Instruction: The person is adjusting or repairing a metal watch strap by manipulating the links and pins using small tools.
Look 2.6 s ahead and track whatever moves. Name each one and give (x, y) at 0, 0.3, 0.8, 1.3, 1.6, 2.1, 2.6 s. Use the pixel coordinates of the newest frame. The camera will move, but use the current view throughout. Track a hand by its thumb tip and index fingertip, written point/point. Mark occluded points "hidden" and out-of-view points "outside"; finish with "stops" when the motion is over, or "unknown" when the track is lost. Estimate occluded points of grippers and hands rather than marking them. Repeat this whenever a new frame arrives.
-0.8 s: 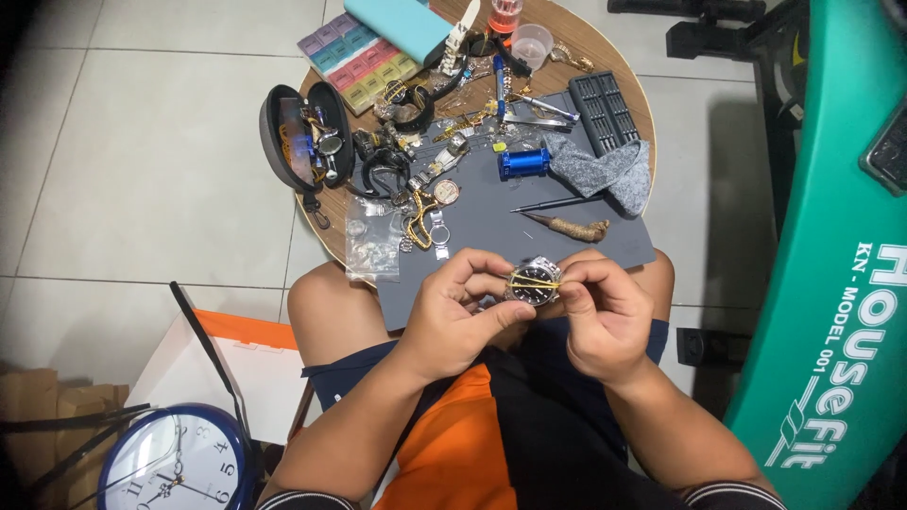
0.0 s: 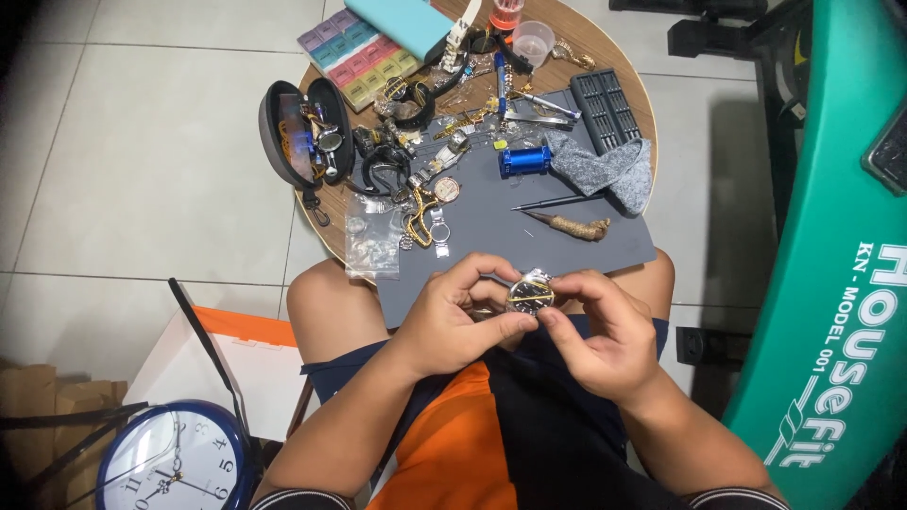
left hand: (530, 326)/(519, 284) (528, 325)/(519, 280) (527, 325)/(522, 279) (523, 325)/(511, 289) (526, 317)/(512, 283) (529, 306)/(522, 281) (521, 302)/(519, 280)
right hand: (543, 308)/(556, 284) (540, 306)/(551, 285) (540, 307)/(554, 286) (540, 307)/(547, 287) (538, 299)/(541, 288) (543, 291)/(546, 284) (534, 280)/(539, 282)

